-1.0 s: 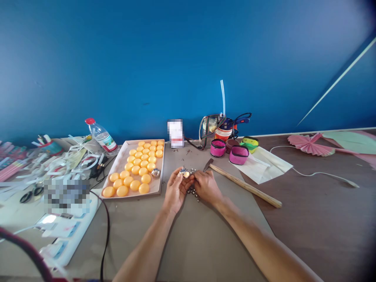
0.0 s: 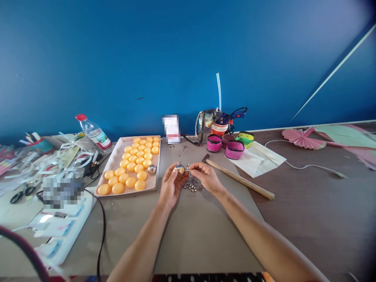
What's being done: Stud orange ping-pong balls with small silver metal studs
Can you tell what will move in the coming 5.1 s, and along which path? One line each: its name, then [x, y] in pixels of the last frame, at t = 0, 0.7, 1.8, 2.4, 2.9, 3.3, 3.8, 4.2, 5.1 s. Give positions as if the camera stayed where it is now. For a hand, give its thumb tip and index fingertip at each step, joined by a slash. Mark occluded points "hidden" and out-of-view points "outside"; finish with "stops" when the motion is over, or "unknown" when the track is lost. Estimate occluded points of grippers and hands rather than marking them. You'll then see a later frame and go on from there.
right hand: [191, 171]/[190, 170] [187, 174]/[186, 174] [187, 174]/[187, 175] [187, 173]/[190, 173] [193, 174]/[189, 168] [194, 173]/[193, 175] [192, 175]/[190, 177] [190, 177]/[190, 179] [194, 170]/[191, 172]

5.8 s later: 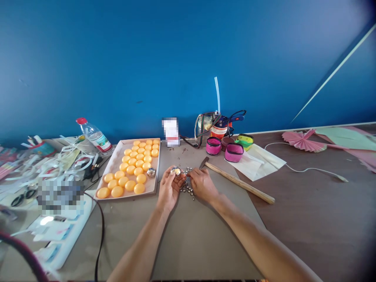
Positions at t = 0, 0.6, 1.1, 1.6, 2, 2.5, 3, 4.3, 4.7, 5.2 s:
right hand: [193, 177]/[188, 178] [193, 178]/[188, 180] [192, 179]/[189, 181] [191, 176]/[186, 177] [191, 175]/[188, 175] [190, 177]/[186, 179] [191, 178]/[186, 179] [187, 181]/[182, 179] [187, 182]/[182, 182] [187, 182]/[182, 184]

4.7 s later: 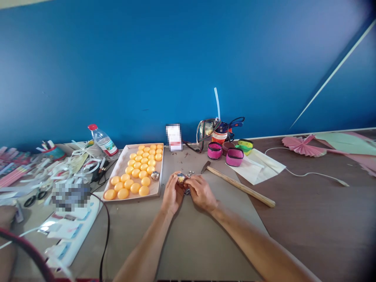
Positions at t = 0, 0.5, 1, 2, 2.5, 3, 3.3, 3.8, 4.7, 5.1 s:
right hand: [190, 184]/[185, 185] [190, 185]/[185, 187] [191, 183]/[186, 183] [188, 180]/[187, 181] [189, 180]/[188, 181] [189, 180]/[188, 181] [188, 180]/[190, 182] [195, 175]/[193, 175] [194, 182]/[192, 183] [196, 177]/[194, 176]

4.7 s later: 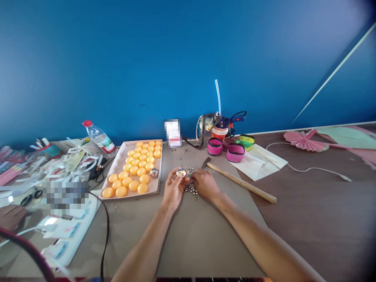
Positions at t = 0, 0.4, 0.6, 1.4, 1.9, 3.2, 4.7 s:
right hand: [194, 179]/[192, 180] [196, 174]/[193, 173] [194, 171]/[194, 172] [191, 175]/[190, 175] [191, 176]/[191, 177] [190, 177]/[193, 177] [196, 179]/[193, 182]

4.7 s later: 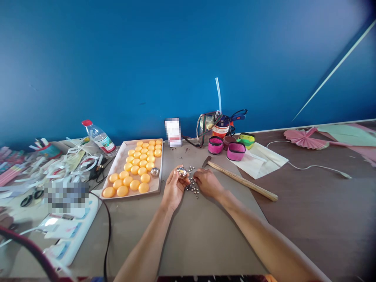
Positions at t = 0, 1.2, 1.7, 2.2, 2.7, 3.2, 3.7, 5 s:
left hand: [178, 171]/[182, 166] [181, 172]/[186, 168] [181, 172]/[185, 167] [181, 172]/[184, 168] [182, 173]/[184, 167] [183, 174]/[185, 167] [184, 175]/[186, 168] [186, 176]/[187, 170]
right hand: [196, 178]/[194, 180] [196, 171]/[191, 169] [195, 172]/[192, 171] [195, 171]/[193, 169] [192, 175]/[192, 174] [191, 177]/[191, 177] [190, 178]/[192, 178] [190, 177]/[194, 177]

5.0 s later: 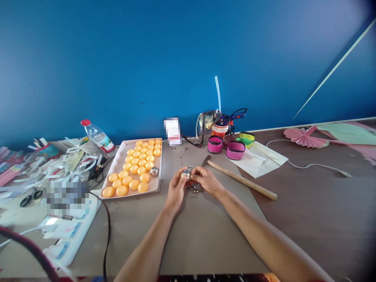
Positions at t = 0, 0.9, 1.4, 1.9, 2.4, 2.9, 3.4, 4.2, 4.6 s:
orange ping-pong ball with silver studs: [186, 175] [180, 173] [178, 171] [180, 171] [182, 172] stops
left hand: [186, 176]/[186, 170] [182, 172]/[182, 167] [173, 170]/[178, 164] [177, 170]/[179, 164] [180, 172]/[181, 166] [183, 174]/[183, 167] [184, 176]/[183, 169] [186, 177]/[185, 170] [181, 174]/[182, 167]
right hand: [190, 176]/[194, 176] [198, 176]/[194, 173] [200, 176]/[198, 174] [200, 172]/[197, 174] [192, 173]/[191, 172] [189, 175]/[189, 177] [190, 177]/[190, 178] [190, 177]/[191, 178] [197, 168]/[198, 172]

